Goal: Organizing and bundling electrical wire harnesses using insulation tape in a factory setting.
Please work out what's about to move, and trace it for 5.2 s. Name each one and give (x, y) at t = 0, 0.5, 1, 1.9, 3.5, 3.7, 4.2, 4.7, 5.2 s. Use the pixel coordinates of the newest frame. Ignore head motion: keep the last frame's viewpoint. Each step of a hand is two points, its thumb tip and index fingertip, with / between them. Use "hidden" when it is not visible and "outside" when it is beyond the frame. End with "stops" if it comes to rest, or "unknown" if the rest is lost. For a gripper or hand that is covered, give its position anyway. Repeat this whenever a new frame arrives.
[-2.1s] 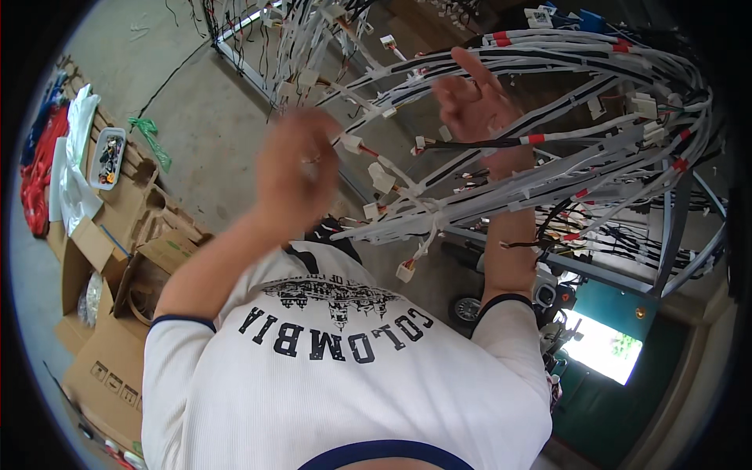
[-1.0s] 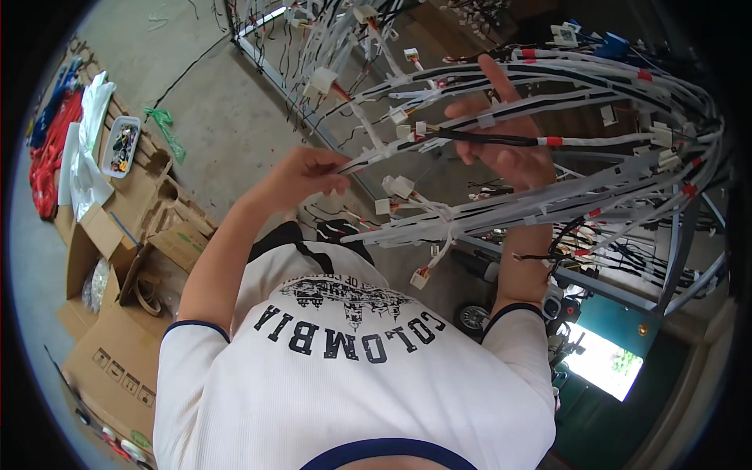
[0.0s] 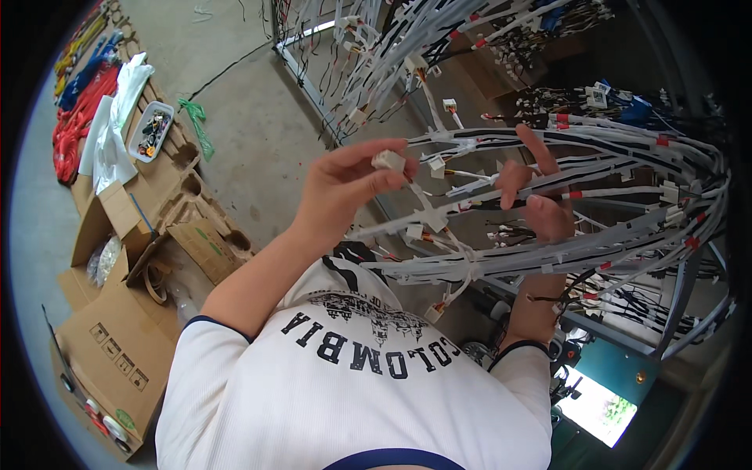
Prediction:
white sleeved wire harness: (541, 186) (547, 180) (573, 137) hidden hidden hidden hidden hidden hidden
white sleeved wire harness: hidden hidden hidden (566, 179) (529, 188) (532, 189) (581, 124) hidden hidden
left hand: (393, 177)/(401, 142) (408, 205)/(418, 170) (378, 93)/(366, 77) (374, 200)/(385, 193) (387, 199)/(398, 161) (368, 132)/(377, 120) (368, 134)/(358, 115) (428, 271)/(433, 256) (402, 244)/(411, 218)
right hand: (538, 200)/(515, 129) (540, 199)/(521, 129) (531, 199)/(492, 125) (532, 211)/(503, 161) (551, 209)/(531, 190) (548, 203)/(521, 173) (547, 168)/(507, 114) (556, 153)/(513, 101) (545, 182)/(522, 189)

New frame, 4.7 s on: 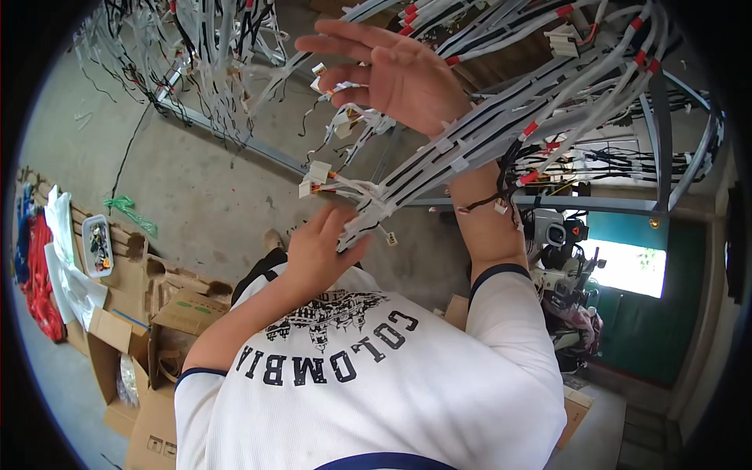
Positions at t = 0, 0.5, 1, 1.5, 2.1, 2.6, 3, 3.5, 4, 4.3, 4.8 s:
white sleeved wire harness: (493, 117) (457, 109) (356, 127) (410, 143) (376, 146) (417, 129) (441, 48) (397, 26) (380, 62) (303, 60) (293, 69)
white sleeved wire harness: hidden hidden hidden hidden hidden hidden hidden (476, 125) (415, 77) (374, 115) (384, 144)
left hand: (362, 237)/(356, 221) (306, 233)/(302, 203) (239, 213)/(267, 212) (243, 182)/(275, 179) (235, 223)/(199, 187) (290, 209)/(297, 182) (258, 135)/(266, 124) (351, 213)/(344, 190) (266, 201)/(259, 187) (261, 234)/(254, 173) (227, 166)/(236, 155)
right hand: (388, 48)/(322, 29) (398, 87)/(379, 110) (452, 105)/(425, 117) (447, 155)/(413, 115) (455, 160)/(426, 124) (450, 145)/(423, 111) (392, 108)/(334, 115) (388, 34)/(330, 33) (418, 104)/(361, 89) (407, 86)/(348, 55) (443, 120)/(351, 71)

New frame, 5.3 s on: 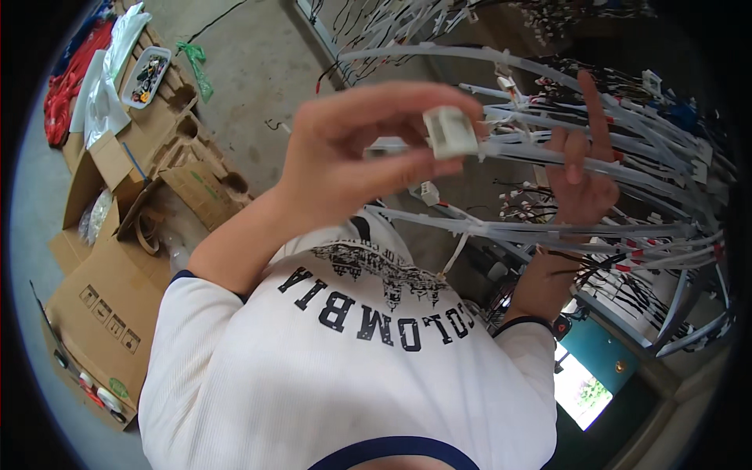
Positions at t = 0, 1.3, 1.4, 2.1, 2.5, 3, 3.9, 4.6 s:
white sleeved wire harness: (546, 72) (568, 78) (566, 77) (620, 105) (617, 105) (610, 112) hidden hidden
white sleeved wire harness: (576, 161) (587, 159) (590, 160) (619, 125) hidden hidden hidden hidden
white sleeved wire harness: hidden hidden hidden hidden (586, 215) (589, 190) (563, 154) (580, 172)
left hand: (433, 153)/(463, 94) (431, 98)/(458, 58) (444, 112)/(469, 67) (409, 43)/(393, 40) (448, 187)/(468, 192) (437, 168)/(449, 158) (349, 158)/(375, 142) (418, 134)/(430, 53)
right hand: (608, 180)/(579, 80) (620, 176)/(581, 82) (618, 179)/(581, 84) (608, 123)/(540, 79) (590, 105)/(541, 77) (568, 126)/(544, 108) (590, 166)/(550, 135) (587, 190)/(550, 163)

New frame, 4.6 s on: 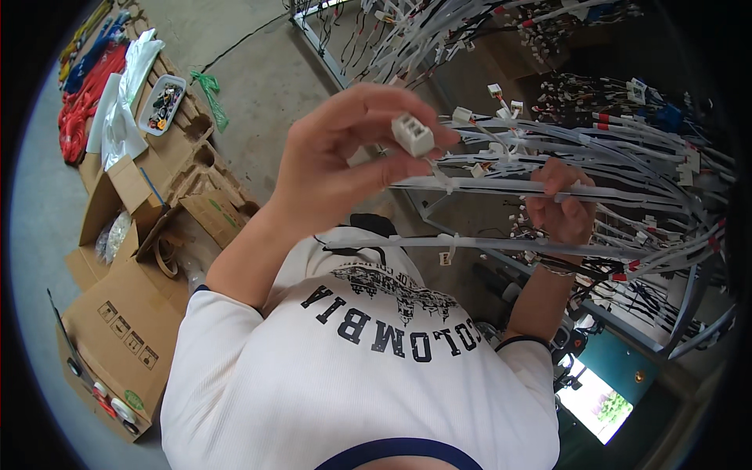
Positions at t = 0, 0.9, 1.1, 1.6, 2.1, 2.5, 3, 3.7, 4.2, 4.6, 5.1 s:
white sleeved wire harness: (564, 190) (577, 145) (595, 162) hidden hidden hidden hidden hidden hidden hidden hidden
white sleeved wire harness: (558, 248) (558, 248) (558, 248) (561, 215) (535, 227) (522, 224) (557, 215) (556, 226) (549, 222) stops
left hand: (419, 171)/(424, 102) (396, 67)/(376, 57) (402, 157)/(389, 131) (375, 218)/(386, 202) (367, 245)/(381, 225) (324, 238)/(350, 235) (357, 227)/(362, 210) (418, 228)/(414, 220) (402, 225)/(406, 206) (415, 222)/(429, 163) (388, 128)/(393, 120)
right hand: (577, 205)/(542, 184) (559, 143)/(528, 115) (552, 153)/(538, 144) (521, 219)/(505, 194) (551, 223)/(520, 209) (575, 226)/(529, 211) (444, 216)/(433, 194) (452, 222)/(436, 203) (414, 220)/(418, 206) (422, 224)/(423, 211) (416, 222)/(419, 207)

